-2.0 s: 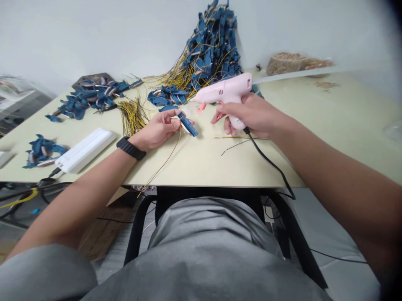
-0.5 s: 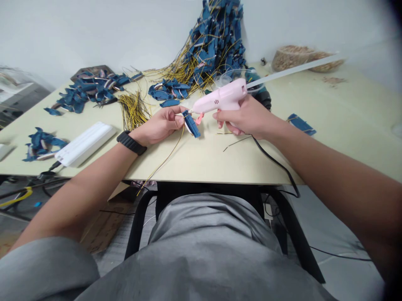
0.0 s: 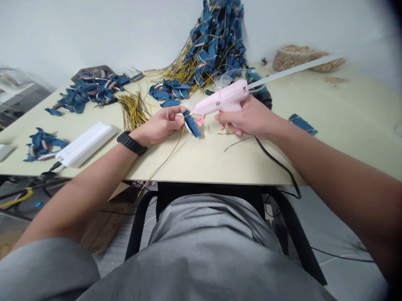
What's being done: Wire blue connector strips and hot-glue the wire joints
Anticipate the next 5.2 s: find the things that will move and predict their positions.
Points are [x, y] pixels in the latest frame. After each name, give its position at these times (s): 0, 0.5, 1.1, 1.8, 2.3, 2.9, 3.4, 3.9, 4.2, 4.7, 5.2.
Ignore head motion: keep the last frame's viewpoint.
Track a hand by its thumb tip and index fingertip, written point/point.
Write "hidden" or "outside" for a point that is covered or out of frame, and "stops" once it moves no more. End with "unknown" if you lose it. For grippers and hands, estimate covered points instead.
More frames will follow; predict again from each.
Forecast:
pink hot glue gun: [227, 99] [227, 98] [226, 100] [227, 99] [227, 97] [227, 97] [229, 99] [226, 104] [224, 108] [230, 102] [228, 105]
blue connector strip with yellow wire: [192, 125] [191, 124] [191, 125] [191, 126] [191, 126] [192, 127] [191, 126] [191, 124] [191, 121] [189, 119] [188, 117]
left hand: [192, 121]/[190, 116] [190, 120]/[189, 117] [192, 122]/[188, 117] [192, 122]/[189, 117] [192, 122]/[187, 115] [193, 125]/[190, 118] [192, 126]/[189, 118] [192, 121]/[184, 113] [191, 120]/[184, 112] [192, 118]/[184, 109] [191, 115]/[183, 108]
right hand: [212, 121]/[217, 118] [215, 122]/[219, 119] [216, 123]/[220, 120] [214, 123]/[221, 120] [215, 121]/[220, 118] [214, 120]/[217, 117] [213, 123]/[221, 121] [215, 128]/[224, 126] [212, 132]/[224, 127] [219, 126]/[227, 127] [219, 127]/[225, 127]

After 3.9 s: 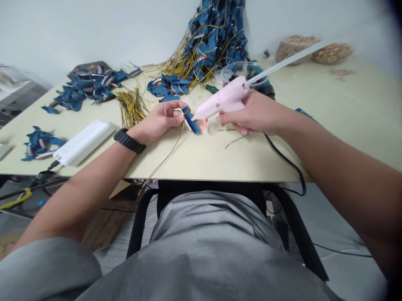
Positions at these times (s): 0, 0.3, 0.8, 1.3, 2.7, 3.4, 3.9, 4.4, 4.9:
pink hot glue gun: [227, 98] [225, 102] [231, 96] [229, 99] [275, 49] [355, 84] [354, 87] [361, 84] [361, 84]
blue connector strip with yellow wire: [191, 120] [190, 117] [189, 115] [187, 113] [190, 116] [190, 119] [191, 121] [187, 117] [186, 116]
left hand: [191, 117]/[183, 109] [191, 116]/[184, 108] [191, 113]/[184, 105] [191, 111]/[182, 103] [190, 116]/[182, 106] [190, 120]/[185, 109] [186, 121]/[186, 111] [183, 119]/[181, 106] [182, 118]/[179, 104]
right hand: [216, 124]/[224, 121] [213, 128]/[225, 123] [220, 122]/[228, 123] [219, 123]/[226, 122] [258, 71]/[255, 85] [326, 100]/[329, 106] [323, 110]/[344, 109] [278, 121]/[278, 118] [197, 113]/[202, 117]

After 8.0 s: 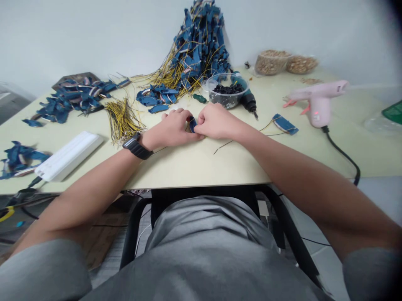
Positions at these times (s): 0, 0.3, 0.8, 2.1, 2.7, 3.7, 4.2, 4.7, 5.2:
left hand: [203, 139]/[193, 126] [197, 143]/[194, 125] [193, 144]/[194, 127] [197, 146]/[196, 123] [198, 146]/[195, 125] [193, 143]/[189, 119] stops
right hand: [201, 132]/[204, 132] [202, 121]/[202, 120] [199, 125]/[194, 120] [199, 128]/[197, 121] [200, 126]/[197, 121] [197, 126]/[194, 123] stops

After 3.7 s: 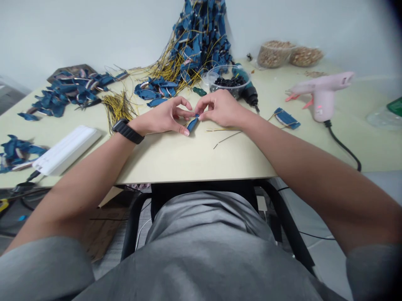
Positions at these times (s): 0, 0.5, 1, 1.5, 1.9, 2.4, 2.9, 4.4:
left hand: [192, 137]/[189, 113] [192, 138]/[190, 115] [194, 140]/[190, 117] [195, 138]/[192, 125] [195, 140]/[190, 128] stops
right hand: [196, 120]/[194, 117] [196, 120]/[193, 116] [196, 119]/[193, 116] [195, 120]/[194, 116] [194, 120]/[193, 116] [198, 118]/[193, 116] [198, 113]/[192, 113] [202, 106]/[191, 103]

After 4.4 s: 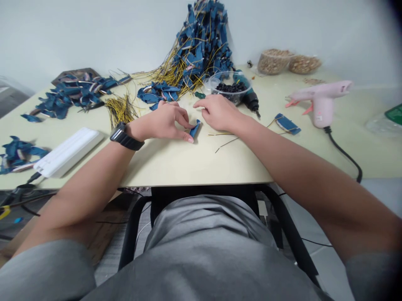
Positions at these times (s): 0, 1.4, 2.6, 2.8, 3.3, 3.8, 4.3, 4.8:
right hand: [204, 110]/[193, 107] [204, 109]/[193, 111] [202, 103]/[188, 103] [201, 96]/[186, 93] [204, 113]/[192, 111] [201, 113]/[191, 113] [203, 112]/[192, 109] [199, 108]/[188, 108]

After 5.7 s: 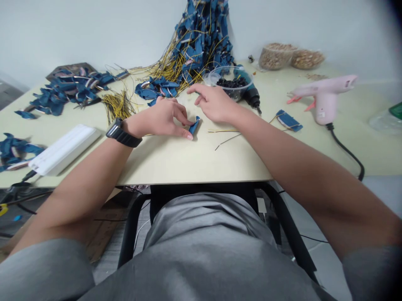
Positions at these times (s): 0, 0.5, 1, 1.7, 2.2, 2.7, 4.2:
right hand: [203, 101]/[185, 93] [196, 107]/[183, 99] [197, 102]/[175, 84] [189, 112]/[179, 90] [192, 114]/[178, 86] [193, 104]/[177, 70] [196, 107]/[178, 68]

